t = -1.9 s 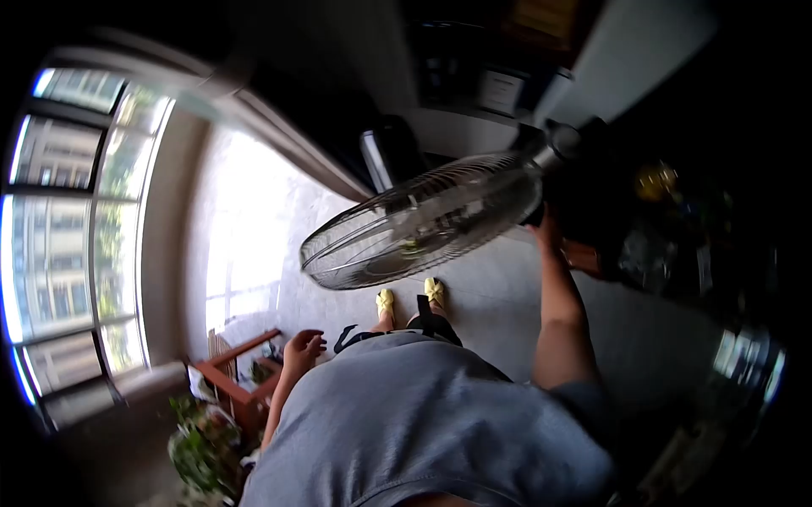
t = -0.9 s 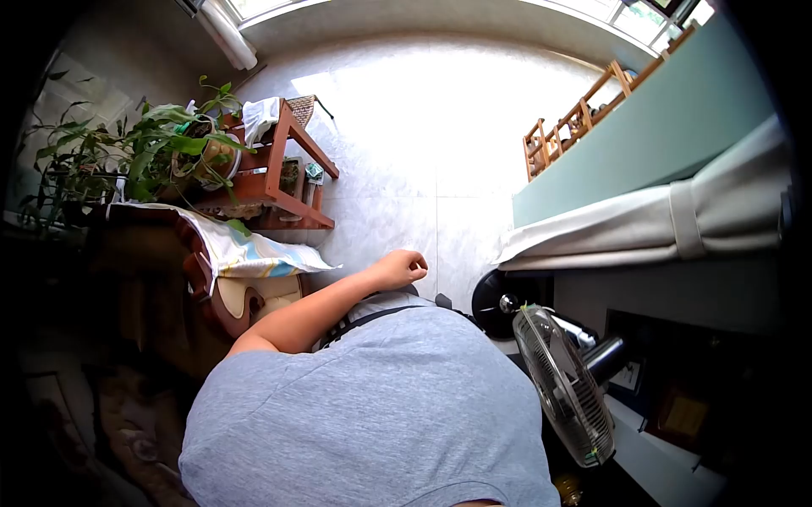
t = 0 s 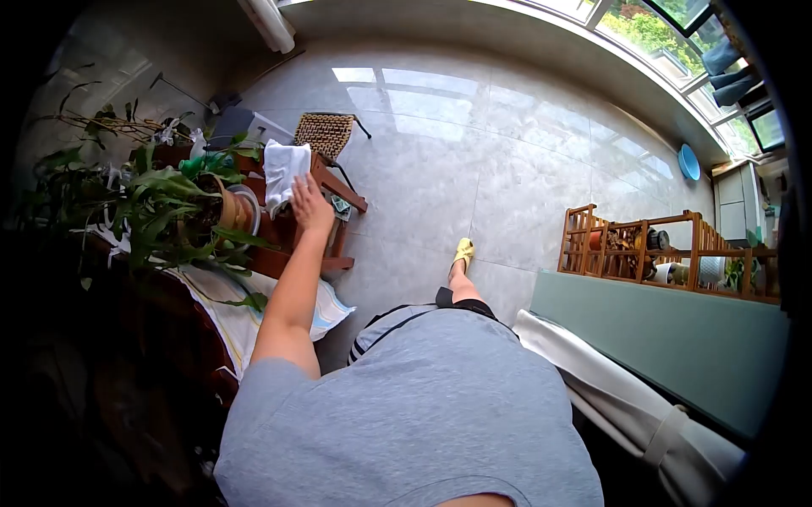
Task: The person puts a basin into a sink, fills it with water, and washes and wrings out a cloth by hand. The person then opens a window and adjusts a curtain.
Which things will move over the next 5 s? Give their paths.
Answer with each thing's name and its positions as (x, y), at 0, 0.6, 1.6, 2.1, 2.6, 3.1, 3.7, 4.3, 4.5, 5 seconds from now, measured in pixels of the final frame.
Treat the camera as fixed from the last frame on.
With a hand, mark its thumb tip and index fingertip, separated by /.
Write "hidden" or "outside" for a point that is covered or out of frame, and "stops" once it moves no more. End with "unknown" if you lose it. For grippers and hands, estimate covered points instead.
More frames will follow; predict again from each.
white cloth: (285, 171) (304, 146) (472, 44) (465, 36) (420, 76) (293, 183) (287, 179) hidden hidden hidden
left hand: (321, 199)/(306, 174) (299, 132)/(290, 136) (435, 25)/(435, 29) (422, 16)/(441, 30) (406, 65)/(405, 69) (278, 185)/(258, 209) (320, 160)/(286, 158) (519, 30)/(509, 13) (553, 27)/(544, 14) (668, 90)/(667, 87)
right hand: (528, 368)/(528, 361) (587, 229)/(585, 224) (516, 43)/(498, 39) (508, 29)/(490, 29) (532, 56)/(526, 57) (504, 91)/(499, 93) (578, 126)/(575, 126) (660, 152)/(658, 152) (668, 151)/(665, 151) (701, 173)/(699, 172)

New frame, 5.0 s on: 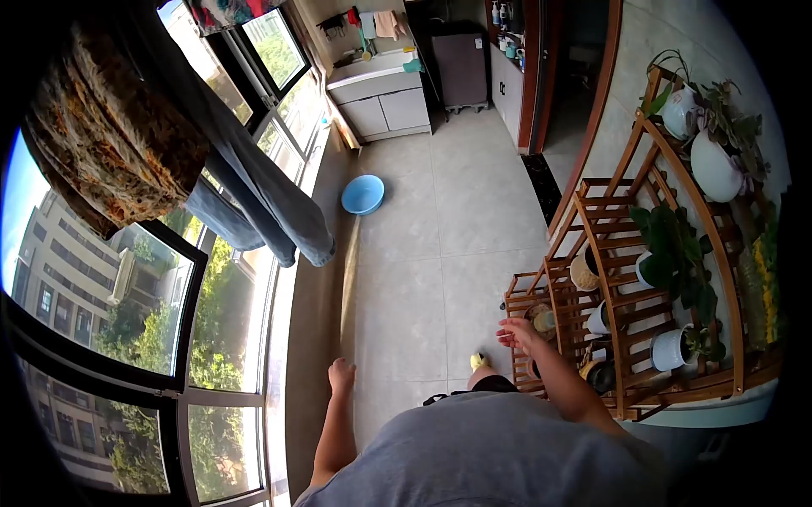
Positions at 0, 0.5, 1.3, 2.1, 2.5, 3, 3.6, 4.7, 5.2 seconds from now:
blue plastic basin: (363, 194) (363, 194) (363, 194) (363, 194) (363, 194) (363, 194) (356, 158) (373, 66) (370, 56)
left hand: (354, 366)/(343, 361) (395, 226)/(389, 219) (370, 139)/(366, 139) (357, 142)/(353, 145) (366, 159)/(362, 163) (377, 184)/(376, 187) (367, 162)/(364, 166) (367, 72)/(368, 76) (363, 62)/(365, 66)
right hand: (505, 326)/(499, 325) (488, 193)/(484, 194) (446, 117)/(444, 120) (375, 123)/(376, 127) (371, 154)/(372, 157) (375, 181)/(386, 182) (370, 149)/(372, 153) (390, 63)/(391, 67) (385, 53)/(385, 56)

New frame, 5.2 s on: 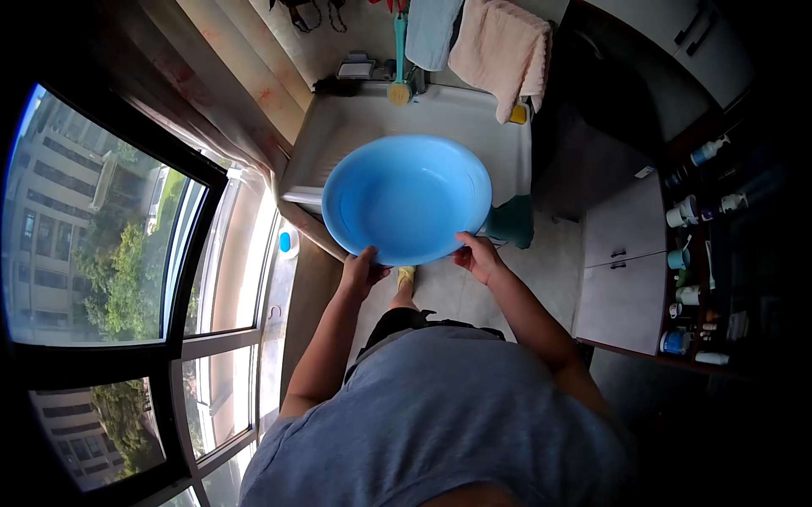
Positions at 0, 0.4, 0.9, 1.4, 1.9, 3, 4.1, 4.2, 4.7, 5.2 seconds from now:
blue plastic basin: (406, 200) (417, 148) (422, 160) (414, 152) (414, 151) (424, 157) stops
green cloth: (511, 221) (511, 221) (511, 221) (511, 221) (511, 221) (511, 221) (485, 190) (458, 176) (432, 168) (432, 168)
chrome faucet: (417, 84) (417, 84) (417, 84) (415, 74) (411, 64) (409, 65) hidden hidden hidden hidden
left hand: (373, 247)/(379, 251) (379, 166)/(379, 176) (382, 173)/(373, 180) (376, 184)/(377, 173) (370, 187)/(371, 174) (381, 181)/(376, 174) (374, 172)/(380, 170) (376, 171)/(382, 169) (380, 168)/(385, 168) (437, 202)/(444, 202)
right hand: (458, 235)/(453, 241) (445, 172)/(443, 179) (449, 190)/(451, 195) (378, 61)/(375, 41) (414, 56)/(411, 57) (406, 84)/(396, 78) (493, 165)/(498, 161) (476, 152)/(482, 146) (523, 236)/(534, 229) (538, 345)/(550, 338)

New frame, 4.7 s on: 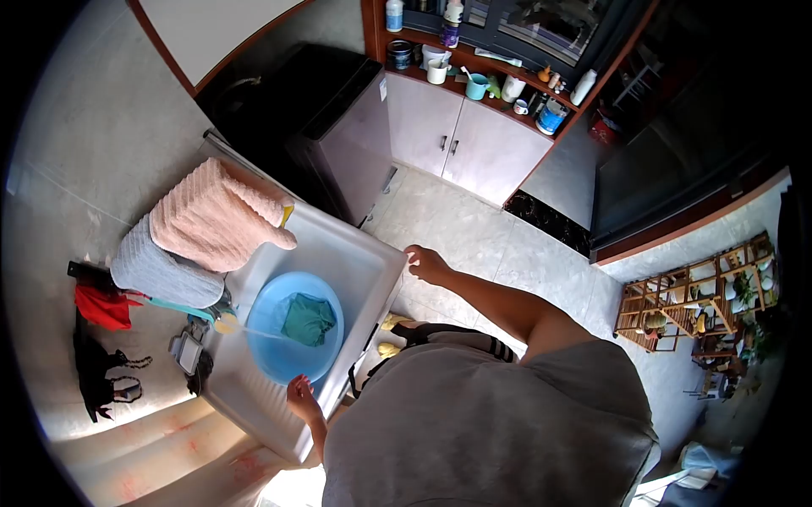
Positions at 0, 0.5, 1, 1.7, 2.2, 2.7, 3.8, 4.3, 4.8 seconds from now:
dark-framed glass door: (672, 158) (672, 158) (672, 158) (672, 158) (672, 158) (674, 149) (657, 112) (636, 87) (632, 96)
left hand: (302, 383)/(302, 377) (352, 348)/(355, 341) (532, 264)/(534, 261) (614, 129)/(615, 113) (637, 93)/(635, 75) (620, 79)/(617, 69) (635, 82)/(622, 68) (635, 153)/(629, 144) (630, 231)/(624, 229)
right hand: (410, 271)/(405, 254) (513, 280)/(510, 266) (623, 276)/(621, 269) (647, 210)/(644, 207) (641, 163)/(638, 161) (653, 117)/(657, 117) (625, 93)/(626, 91) (591, 84)/(591, 87) (583, 103)/(580, 104)

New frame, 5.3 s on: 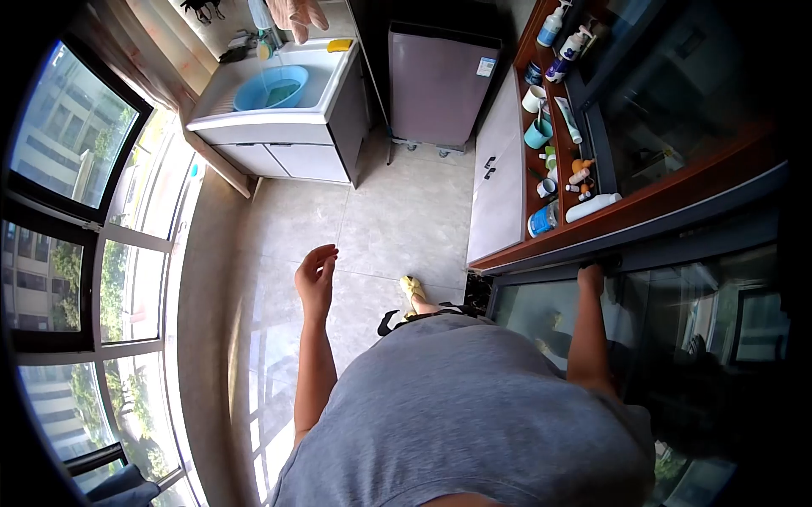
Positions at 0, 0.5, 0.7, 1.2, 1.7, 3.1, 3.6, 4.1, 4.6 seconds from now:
dark-framed glass door: (641, 332) (640, 315) (639, 303) (620, 250) (609, 195) stops
left hand: (330, 259)/(331, 248) (351, 219)/(355, 212) (359, 215)/(363, 209) (361, 205)/(366, 200) (341, 194)/(346, 190) (195, 173)/(198, 171) (191, 48)/(194, 39) (193, 2)/(200, 7) (137, 49)/(138, 42)
right hand: (585, 265)/(590, 267) (570, 268)/(581, 265) (566, 271)/(576, 270) (564, 269)/(575, 270) (566, 277)/(578, 283) (323, 112)/(326, 110) (284, 76)/(284, 76) (277, 74)/(278, 73) (262, 81)/(265, 81)

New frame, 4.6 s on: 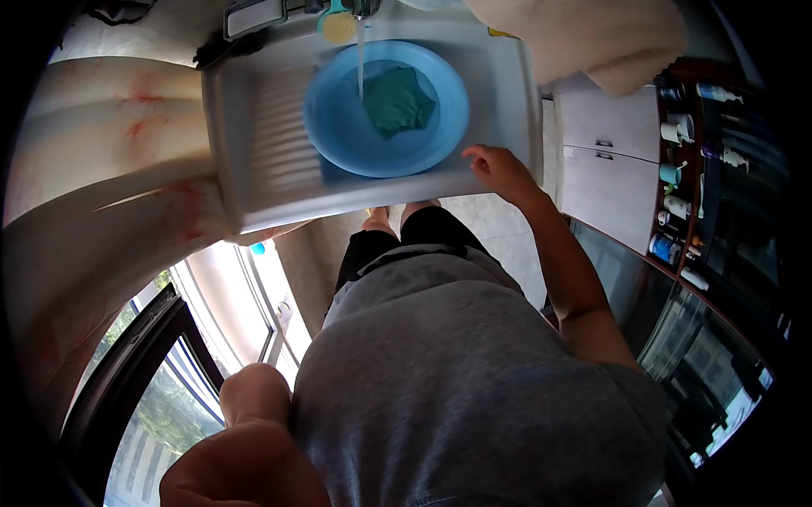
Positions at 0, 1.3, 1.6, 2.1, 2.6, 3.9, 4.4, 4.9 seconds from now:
green cloth: (397, 101) (403, 89) (409, 90) (397, 122) (394, 104) (430, 88) (400, 70) (401, 114)
left hand: outside (318, 175)/(318, 162) (319, 177)/(317, 164) (355, 154)/(346, 142) (412, 117)/(384, 99) (403, 99)/(399, 99) (342, 58)/(342, 63) (378, 145)/(375, 138)
right hand: (476, 167)/(469, 157) (422, 109)/(406, 93) (426, 109)/(421, 96) (408, 91)/(402, 108) (403, 88)/(390, 102) (462, 64)/(454, 72) (482, 40)/(478, 44) (445, 135)/(441, 122)

